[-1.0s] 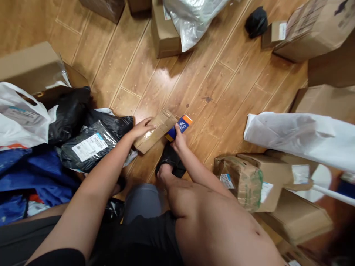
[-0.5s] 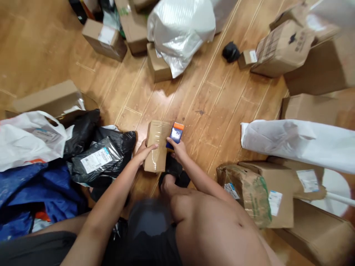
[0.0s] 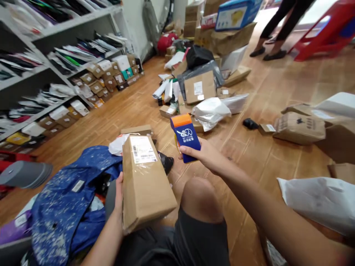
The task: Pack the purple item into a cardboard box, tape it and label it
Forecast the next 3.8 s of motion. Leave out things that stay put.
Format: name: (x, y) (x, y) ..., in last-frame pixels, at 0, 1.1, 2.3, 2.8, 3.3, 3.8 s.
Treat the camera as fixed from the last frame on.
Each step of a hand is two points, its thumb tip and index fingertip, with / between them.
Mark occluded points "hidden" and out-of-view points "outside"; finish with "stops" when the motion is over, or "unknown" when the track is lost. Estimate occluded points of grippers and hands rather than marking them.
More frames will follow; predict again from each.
small oblong cardboard box: (145, 182) outside outside stops
blue and orange tape dispenser: (185, 137) hidden outside outside outside outside
left hand: (129, 173)/(143, 172) (119, 251)/(120, 213) outside outside outside outside

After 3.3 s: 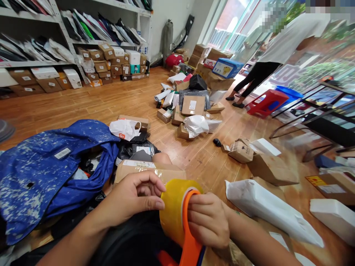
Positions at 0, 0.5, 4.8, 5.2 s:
small oblong cardboard box: (150, 177) (150, 177) (148, 181) (159, 184)
blue and orange tape dispenser: (188, 213) (180, 225) hidden (224, 217)
left hand: (168, 205)/(163, 191) (162, 209)/(154, 205) (132, 176)/(125, 164) (133, 173)/(126, 162)

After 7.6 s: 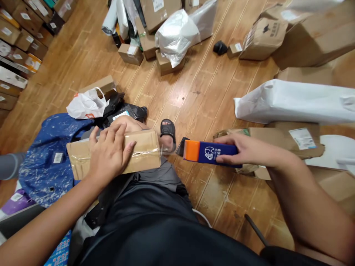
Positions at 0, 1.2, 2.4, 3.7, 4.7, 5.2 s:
small oblong cardboard box: (115, 155) (111, 164) (76, 172) (103, 179) (105, 181) (110, 179)
blue and orange tape dispenser: (210, 153) (179, 150) hidden (92, 205) (120, 227) (190, 214)
left hand: (133, 142)/(126, 123) (139, 177)/(138, 136) (9, 179)/(25, 153) (66, 171)/(74, 150) (70, 156)/(90, 150) (68, 155)/(88, 149)
right hand: (211, 162)/(213, 157) (182, 152)/(177, 150) unknown

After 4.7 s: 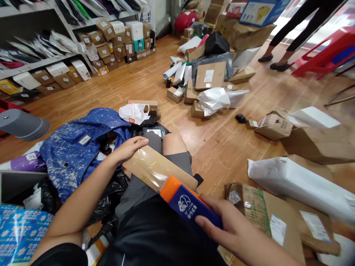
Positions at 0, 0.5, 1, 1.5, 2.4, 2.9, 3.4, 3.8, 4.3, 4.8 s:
small oblong cardboard box: (157, 171) (160, 172) (160, 171) (160, 172) (186, 145) stops
blue and orange tape dispenser: (190, 208) (237, 231) (212, 203) (210, 202) (211, 151) (210, 150) (209, 152) stops
left hand: (150, 139)/(149, 143) (149, 138)/(148, 141) (150, 135)/(146, 136) (161, 193)/(188, 170) (189, 154)/(196, 143) (193, 147)/(194, 139) (190, 141)/(187, 140) (190, 141)/(187, 142) (190, 140)/(187, 141) (193, 144)/(191, 140)
right hand: (193, 217)/(195, 218) (244, 241)/(245, 238) (214, 209)/(214, 209) (213, 207)/(212, 208) (210, 152)/(214, 155) (206, 149)/(213, 155) (206, 151)/(213, 158) (208, 154)/(214, 159) (205, 151)/(210, 153) (204, 153)/(210, 157)

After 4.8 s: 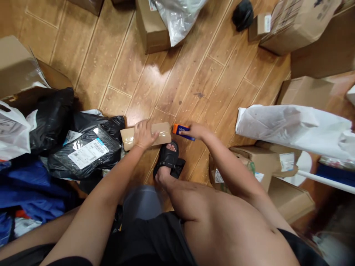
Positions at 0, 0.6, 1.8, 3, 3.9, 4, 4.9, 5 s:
small oblong cardboard box: (146, 136) (147, 135) (157, 130) (157, 130) (157, 130) (157, 130) (161, 129) (163, 129)
blue and orange tape dispenser: (184, 132) (201, 127) (180, 147) (171, 156) (180, 135) (181, 135) (185, 136) (187, 138)
left hand: (160, 132)/(154, 120) (160, 146)/(161, 124) (152, 128)/(154, 124) (162, 144)/(161, 150) (138, 119)/(140, 121) (139, 120)/(141, 122) (158, 127)/(153, 120) (159, 129)/(152, 121)
right hand: (178, 134)/(188, 135) (201, 124)/(194, 133) (182, 155)/(182, 154) (173, 168)/(177, 161) (179, 136)/(190, 142) (179, 136)/(190, 141) (185, 139)/(192, 143) (186, 139)/(193, 144)

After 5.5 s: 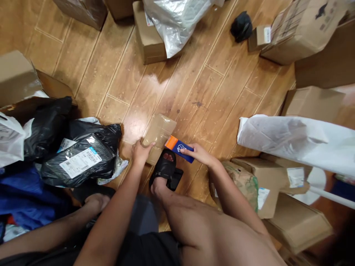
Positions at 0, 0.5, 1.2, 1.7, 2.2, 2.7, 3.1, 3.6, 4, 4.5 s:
blue and orange tape dispenser: (180, 149) (181, 149) (186, 148) (188, 138) (186, 156) (186, 156) (185, 158) (192, 162) (184, 153) (180, 151)
left hand: (152, 143)/(141, 137) (157, 145)/(157, 146) (159, 146)/(156, 145) (159, 149)/(159, 138) (159, 154)/(161, 139) (162, 152)/(162, 142) (161, 152)/(162, 141) (162, 153)/(162, 140) (162, 153)/(162, 141) (158, 156)/(161, 142)
right hand: (179, 151)/(183, 156) (181, 151)/(184, 156) (186, 150)/(189, 155) (188, 135)/(187, 142) (187, 158)/(192, 163) (187, 159)/(189, 163) (186, 162)/(188, 164) (191, 164)/(195, 167) (181, 154)/(190, 160) (177, 152)/(185, 157)

